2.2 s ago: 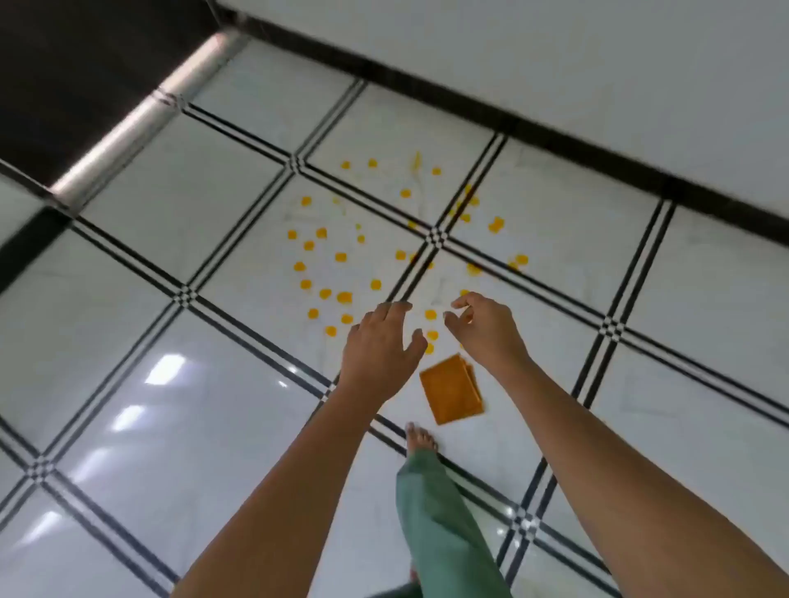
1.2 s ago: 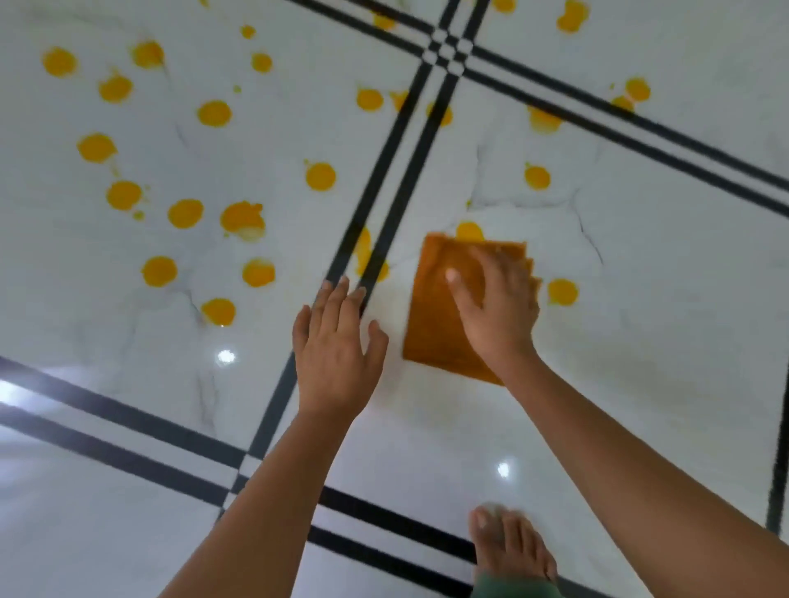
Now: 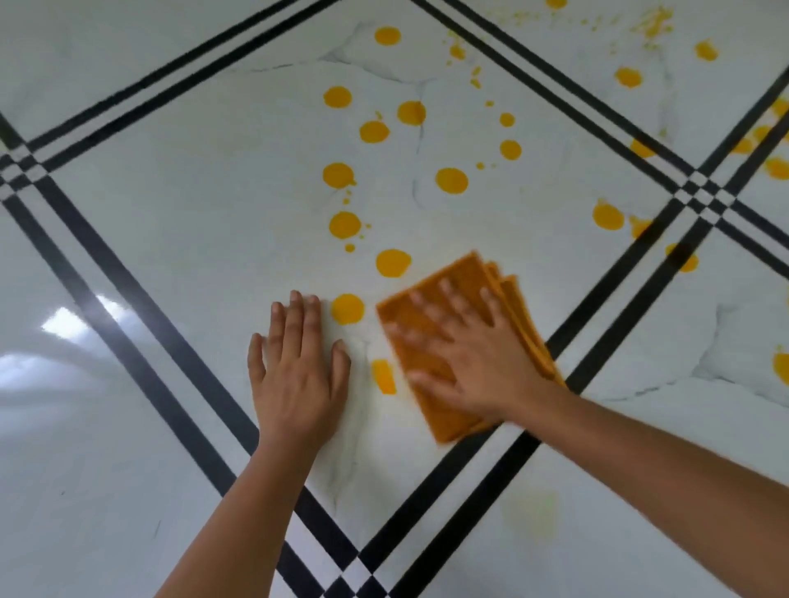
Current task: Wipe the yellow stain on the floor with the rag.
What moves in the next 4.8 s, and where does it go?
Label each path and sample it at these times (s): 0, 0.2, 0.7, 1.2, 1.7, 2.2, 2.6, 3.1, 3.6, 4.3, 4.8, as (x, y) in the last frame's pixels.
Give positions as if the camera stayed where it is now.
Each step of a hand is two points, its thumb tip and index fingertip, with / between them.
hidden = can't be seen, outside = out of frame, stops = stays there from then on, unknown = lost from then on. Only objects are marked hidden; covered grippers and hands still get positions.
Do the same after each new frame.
orange folded rag: (466, 348) (420, 257) (384, 320) (326, 214) (254, 285) (340, 264) (435, 293) (550, 422) (676, 416) outside outside
left hand: (339, 344)/(306, 293) (303, 322)/(270, 278) (247, 322)/(215, 278) (210, 346)/(175, 301) (194, 334)/(160, 291) (241, 353)/(207, 300) (333, 381)/(295, 325) (445, 360)/(410, 301) (534, 394)/(515, 339) (723, 396)/(704, 331) outside/(783, 323)
right hand: (412, 370)/(394, 317) (366, 257)/(367, 213) (344, 361)/(312, 317) (277, 228)/(271, 185) (224, 318)/(194, 279) (298, 285)/(280, 238) (379, 304)/(374, 256) (481, 449)/(460, 389) (604, 399)/(609, 344) (778, 368)/outside outside

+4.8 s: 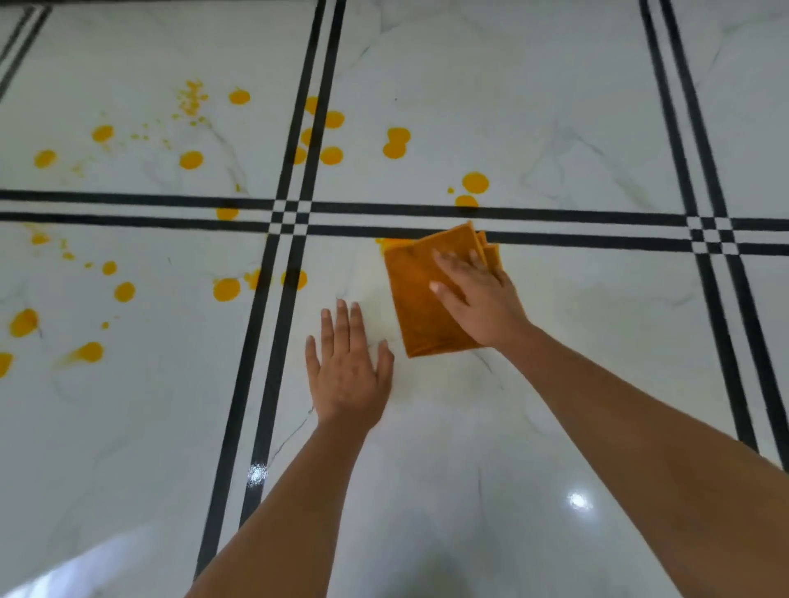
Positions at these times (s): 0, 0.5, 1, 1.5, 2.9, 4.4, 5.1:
orange folded rag: (443, 291) (419, 243) (452, 204) (443, 155) (332, 141) (345, 129) (269, 174)
left hand: (384, 336)/(349, 295) (453, 230)/(420, 192) (492, 217)/(502, 175) (482, 164)/(487, 129) (368, 140)/(346, 103) (377, 112)/(352, 80) (301, 165)/(274, 133)
right hand: (432, 283)/(433, 249) (499, 237)/(504, 208) (536, 194)/(553, 176) (524, 188)/(539, 173) (376, 103)/(393, 102) (393, 102)/(404, 92) (335, 146)/(341, 136)

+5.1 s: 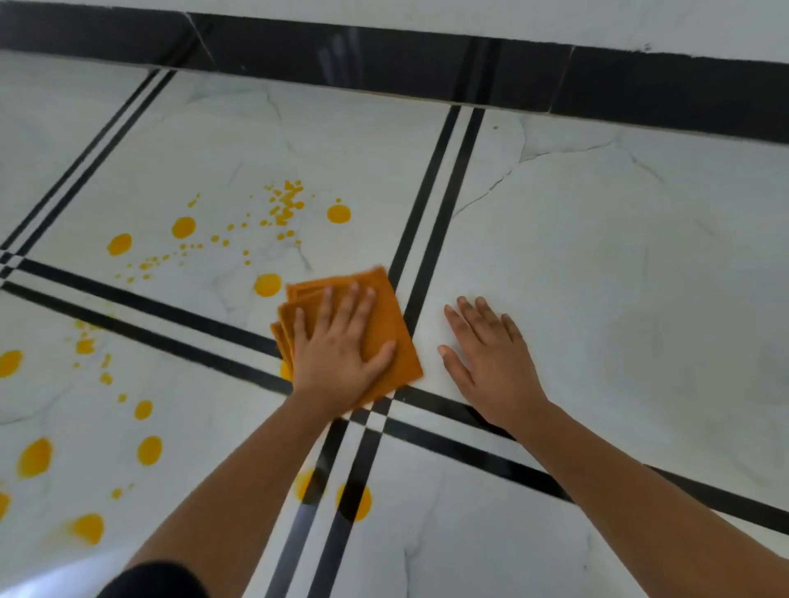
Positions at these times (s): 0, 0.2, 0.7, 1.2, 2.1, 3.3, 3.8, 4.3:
orange folded rag: (348, 339) (319, 428) (271, 438) (289, 546) (190, 453) (85, 514) (71, 554) outside
left hand: (390, 338)/(365, 283) (370, 439)/(356, 367) (326, 425)/(279, 367) (362, 550)/(311, 464) (249, 433)/(194, 387) (136, 501)/(98, 447) (122, 534)/(81, 479) (17, 474)/outside
right hand: (442, 344)/(448, 301) (408, 369)/(415, 322) (378, 418)/(389, 359) (390, 449)/(400, 388) (295, 414)/(301, 366) (172, 443)/(194, 396) (112, 471)/(138, 411) (76, 468)/(111, 414)

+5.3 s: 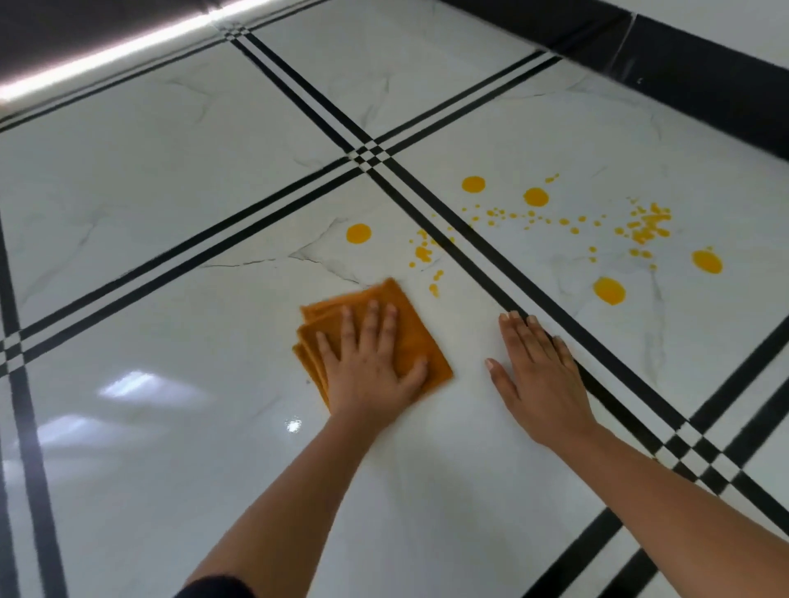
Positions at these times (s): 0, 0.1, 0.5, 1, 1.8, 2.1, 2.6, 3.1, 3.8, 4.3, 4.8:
orange folded rag: (372, 351) (414, 397) (476, 410) (569, 441) (759, 521) outside outside outside outside (461, 514) outside
left hand: (425, 354)/(391, 301) (464, 420)/(450, 348) (533, 436)/(517, 363) (625, 465)/(593, 385) (674, 460)/(638, 389) (762, 442)/(718, 379) outside outside outside/(520, 557) outside outside
right hand: (492, 360)/(505, 315) (508, 365)/(521, 320) (568, 381)/(582, 343) (661, 419)/(666, 375) (727, 566)/(691, 479) (767, 472)/(746, 404) outside outside outside/(611, 593) (429, 568)/(398, 501) outside

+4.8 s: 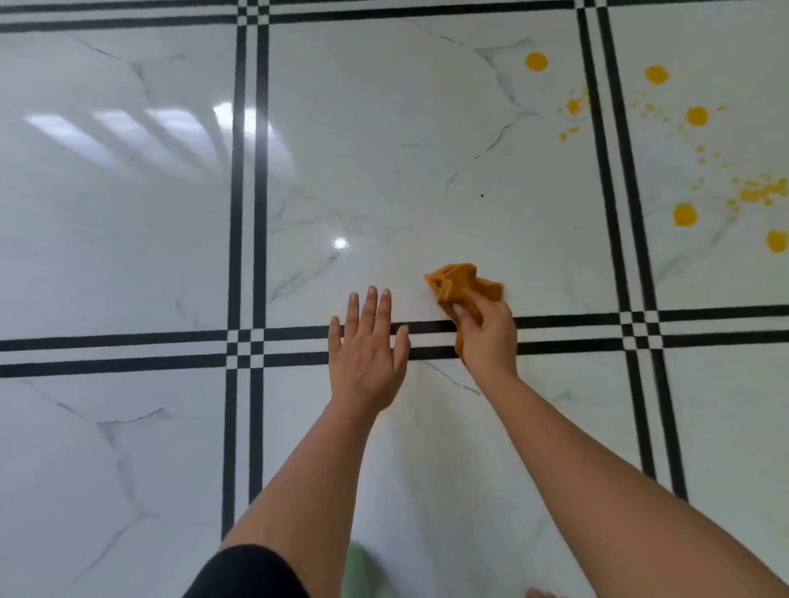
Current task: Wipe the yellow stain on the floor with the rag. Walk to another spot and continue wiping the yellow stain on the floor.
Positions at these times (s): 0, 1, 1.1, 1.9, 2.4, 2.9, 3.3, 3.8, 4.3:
orange folded rag: (462, 296) hidden hidden hidden hidden outside outside (657, 73) (698, 99)

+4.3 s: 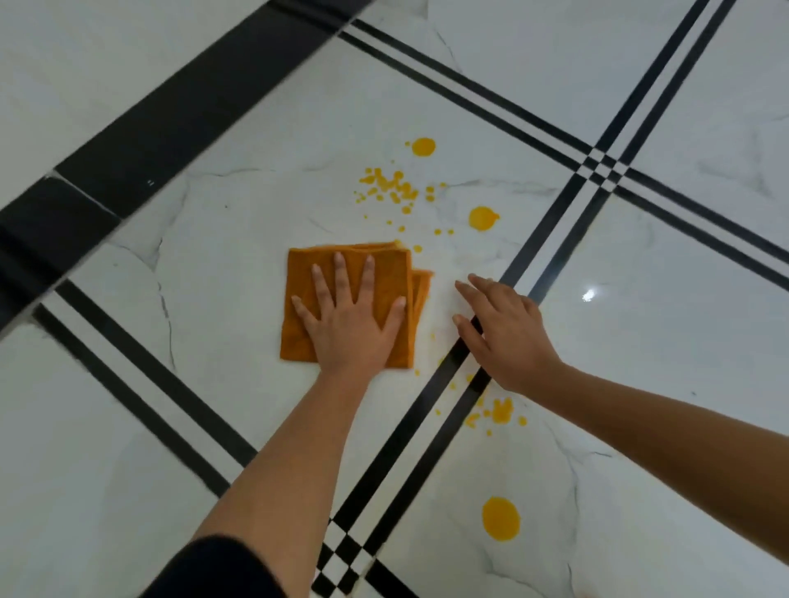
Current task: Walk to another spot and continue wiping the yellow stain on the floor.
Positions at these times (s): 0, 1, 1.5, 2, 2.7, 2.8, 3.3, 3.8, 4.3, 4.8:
orange folded rag: (351, 306) (428, 316) (473, 375) (527, 364) (547, 347) (524, 315) (479, 463) (440, 425) (465, 487) (458, 424)
left hand: (404, 297)/(370, 255) (473, 334)/(459, 274) (536, 388)/(500, 325) (581, 394)/(567, 327) (591, 379)/(592, 311) (578, 339)/(557, 274) (545, 493)/(495, 406) (510, 436)/(454, 370) (542, 485)/(468, 424) (476, 410)/(441, 355)
right hand: (455, 315)/(457, 280) (547, 335)/(547, 296) (623, 395)/(610, 346) (633, 390)/(632, 348) (648, 382)/(645, 344) (639, 379)/(633, 342) (582, 405)/(573, 355) (567, 440)/(564, 378) (565, 438)/(563, 378) (531, 430)/(536, 367)

